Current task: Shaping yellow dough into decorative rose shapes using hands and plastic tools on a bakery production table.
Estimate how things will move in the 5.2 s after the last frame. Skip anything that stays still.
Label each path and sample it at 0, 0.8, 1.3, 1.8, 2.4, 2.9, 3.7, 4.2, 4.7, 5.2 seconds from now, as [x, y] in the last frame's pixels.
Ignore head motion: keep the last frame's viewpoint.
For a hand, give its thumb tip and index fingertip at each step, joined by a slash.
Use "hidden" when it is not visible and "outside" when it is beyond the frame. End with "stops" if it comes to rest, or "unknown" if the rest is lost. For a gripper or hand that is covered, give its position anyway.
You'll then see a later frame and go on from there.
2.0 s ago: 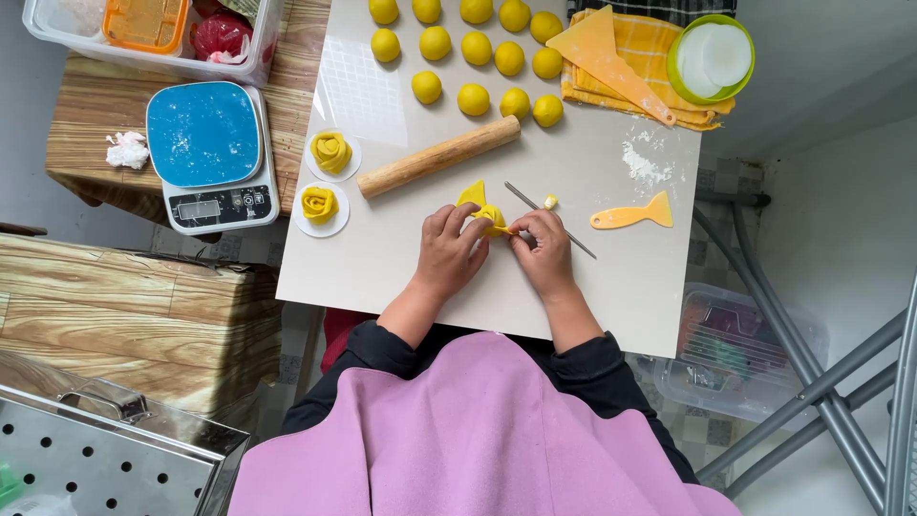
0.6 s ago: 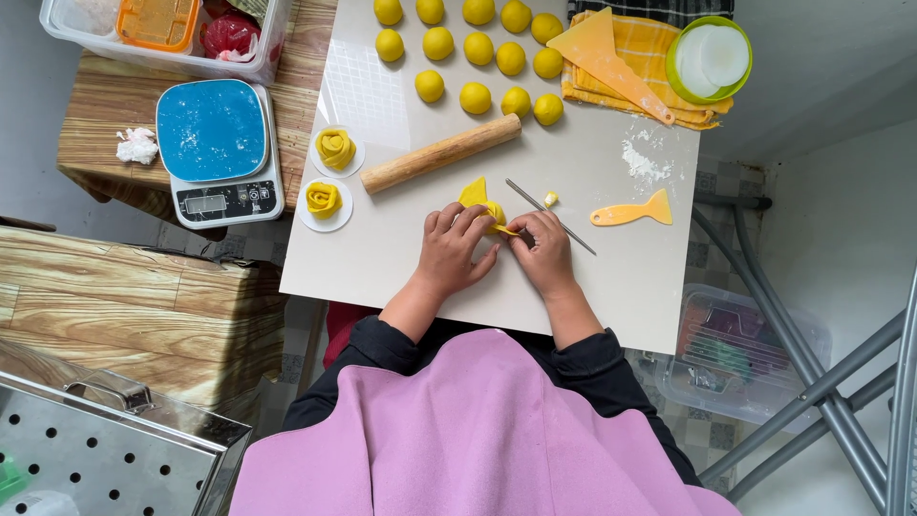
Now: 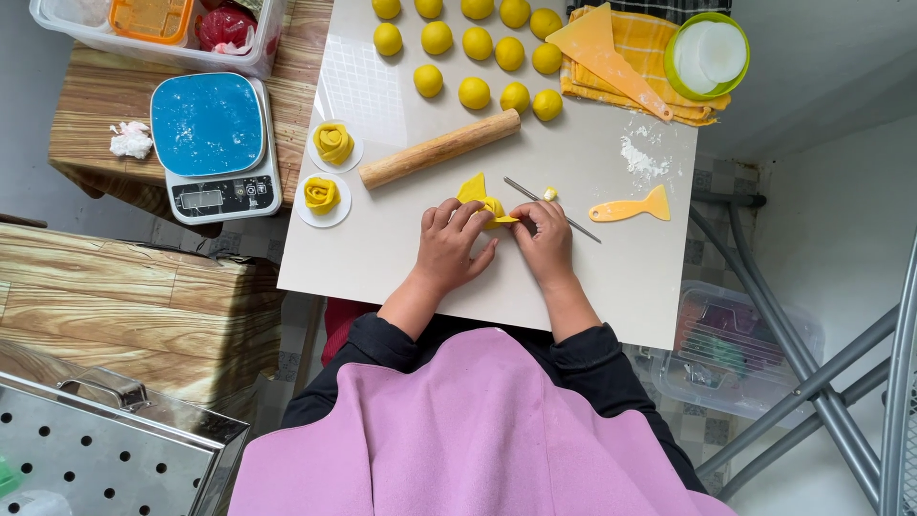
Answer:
right hand: [509, 218]/[514, 218] [505, 210]/[512, 206] [506, 205]/[509, 203] [504, 202]/[505, 201] [507, 205]/[504, 205] [513, 206]/[503, 206] [516, 207]/[504, 207] [519, 208]/[504, 208] [518, 212]/[500, 205] [519, 213]/[504, 216]

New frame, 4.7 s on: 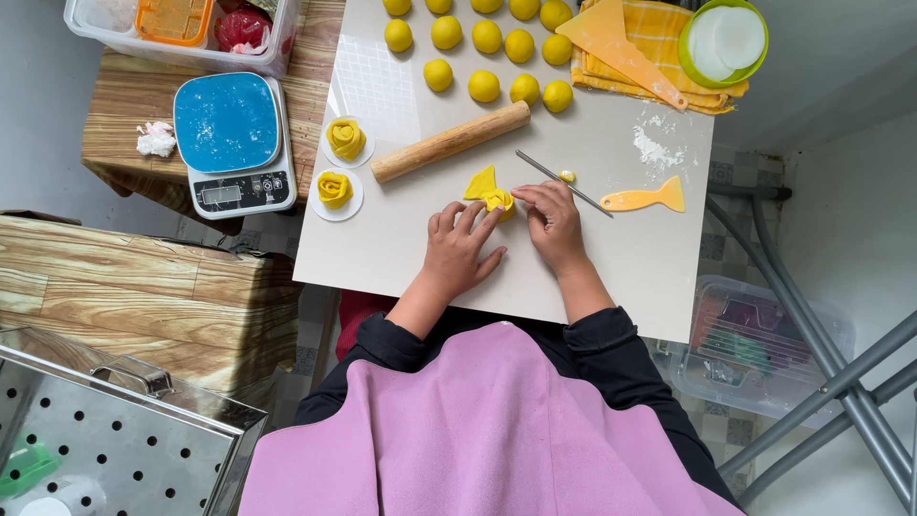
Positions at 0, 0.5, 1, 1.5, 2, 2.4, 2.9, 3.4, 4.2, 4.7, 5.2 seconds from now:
left hand: [500, 246]/[501, 211] [502, 248]/[503, 211] [501, 246]/[495, 203] [501, 246]/[500, 206] [501, 248]/[502, 208] [501, 248]/[501, 211] [497, 241]/[483, 201] stops

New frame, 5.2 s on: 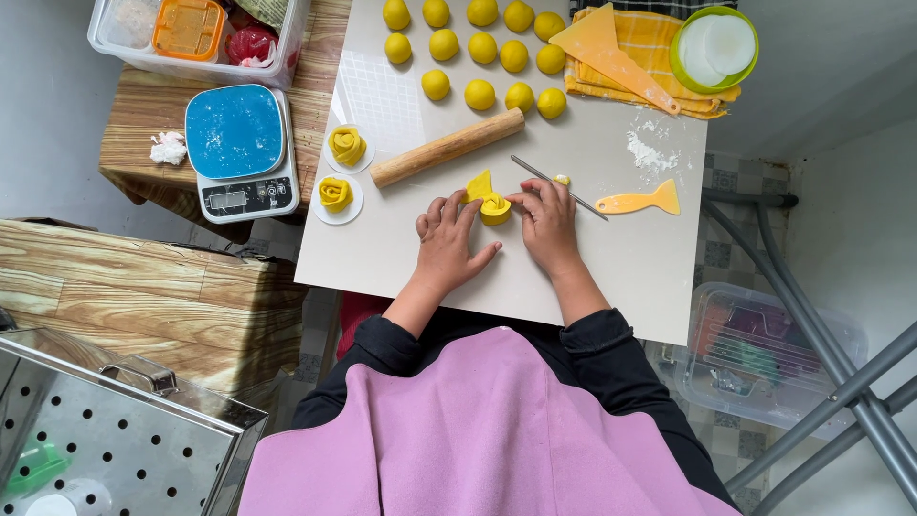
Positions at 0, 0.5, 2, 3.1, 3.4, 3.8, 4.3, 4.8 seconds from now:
right hand: [527, 207]/[508, 203] [528, 205]/[507, 199] [522, 208]/[504, 217] [530, 211]/[507, 183] [530, 210]/[507, 182] stops

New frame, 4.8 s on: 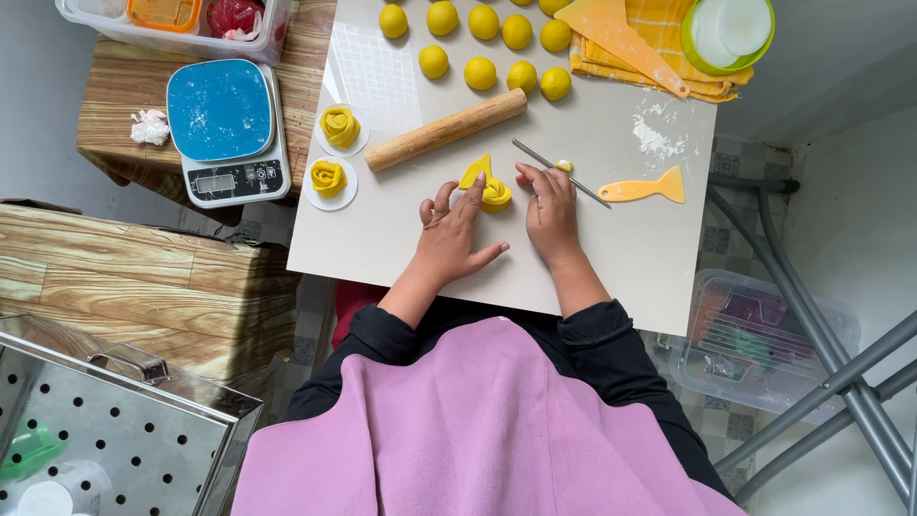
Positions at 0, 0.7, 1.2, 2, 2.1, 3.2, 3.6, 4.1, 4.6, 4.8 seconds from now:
thin metal rod: [560, 173] [559, 168] [567, 166] [537, 191] [539, 186] [508, 171] [502, 173] [501, 169] [499, 160] [499, 160]
left hand: [506, 244]/[482, 179] [500, 242]/[475, 181] [495, 236]/[466, 180] [499, 236]/[467, 177] [499, 236]/[465, 177] [494, 229]/[473, 183] [493, 228]/[468, 183] [497, 224]/[466, 177] [500, 217]/[461, 165] [500, 220]/[461, 167]
right hand: [540, 193]/[516, 165] [566, 176]/[582, 162] [582, 190]/[599, 164] [548, 198]/[554, 198] [550, 195]/[555, 193] [503, 166]/[507, 168] [520, 190]/[498, 170] [514, 189]/[493, 162] [506, 172]/[487, 147] [504, 179]/[487, 152]

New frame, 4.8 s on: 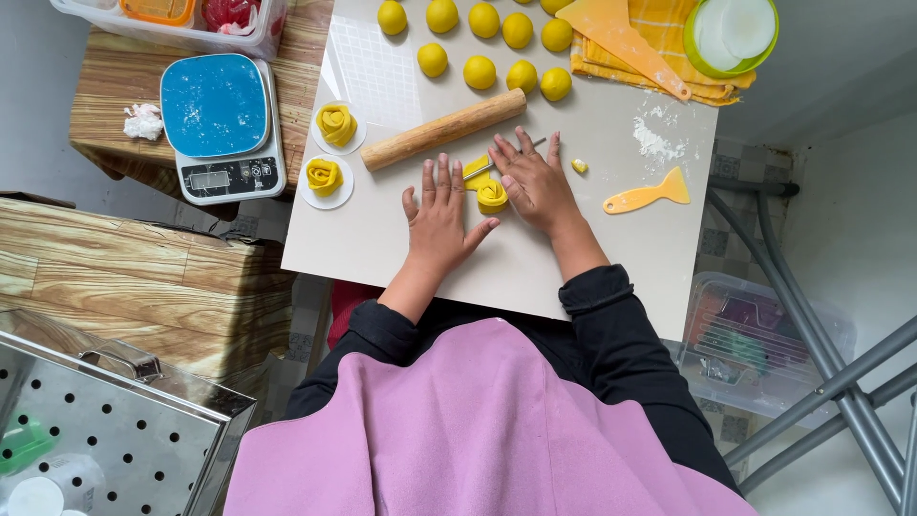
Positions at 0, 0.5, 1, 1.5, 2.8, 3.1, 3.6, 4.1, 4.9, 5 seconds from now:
thin metal rod: [499, 161] [497, 161] [500, 154] [498, 150] [498, 157] [497, 150] [493, 145] stops
left hand: [499, 221]/[460, 167] [497, 225]/[469, 177] [496, 213]/[463, 166] [492, 196]/[455, 150] [492, 212]/[464, 168] [491, 203]/[460, 158] [482, 182]/[443, 137] [492, 198]/[463, 154] [492, 188]/[461, 139] [490, 187]/[460, 136]
right hand: [504, 180]/[487, 152] [501, 187]/[484, 163] [494, 174]/[477, 153] [488, 164]/[473, 141] [511, 188]/[485, 156] [510, 179]/[483, 146] [502, 149]/[490, 128] [503, 146]/[505, 142] [499, 138]/[520, 143] [495, 146]/[510, 143]

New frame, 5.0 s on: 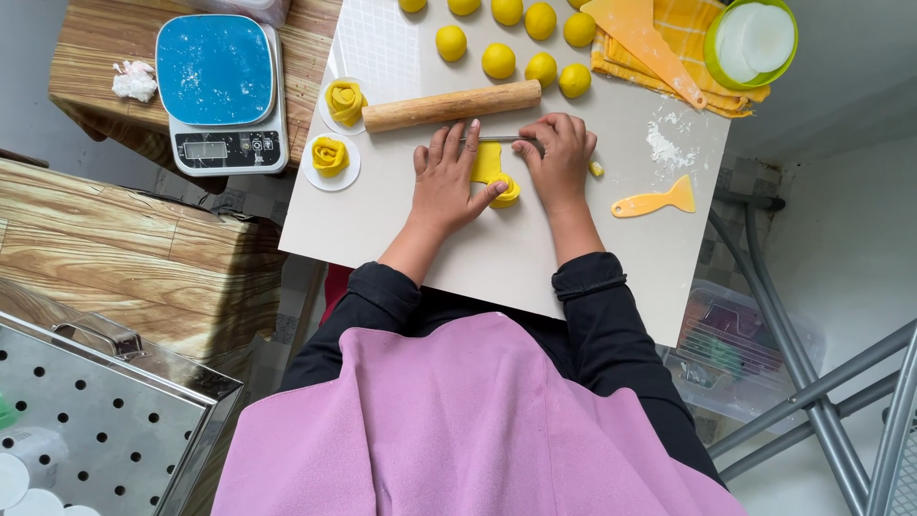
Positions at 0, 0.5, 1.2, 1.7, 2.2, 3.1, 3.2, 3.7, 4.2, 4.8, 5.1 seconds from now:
thin metal rod: [507, 139] [500, 155] [507, 152] [520, 173] [515, 155] [514, 145] stops
wooden rolling pin: [451, 106] [451, 106] [451, 106] [451, 106] [451, 106] [451, 106] [451, 106] [454, 108] [546, 126] [567, 124] [569, 122]
left hand: [504, 183]/[477, 128] [490, 180]/[471, 138] [494, 178]/[472, 133] [500, 203]/[488, 158] [501, 180]/[485, 133] [497, 176]/[482, 139] [495, 172]/[481, 134] [488, 170]/[480, 141] [489, 169]/[482, 141] [478, 162]/[478, 148] [477, 162]/[481, 144]
right hand: [511, 142]/[526, 139] [514, 161]/[522, 156] [509, 141]/[513, 142] [515, 164]/[527, 166] [515, 141]/[536, 151] [506, 138]/[517, 142] [507, 135]/[520, 140] [495, 120]/[502, 93] [585, 138]/[592, 120] [507, 144]/[509, 144] [498, 138]/[491, 133]

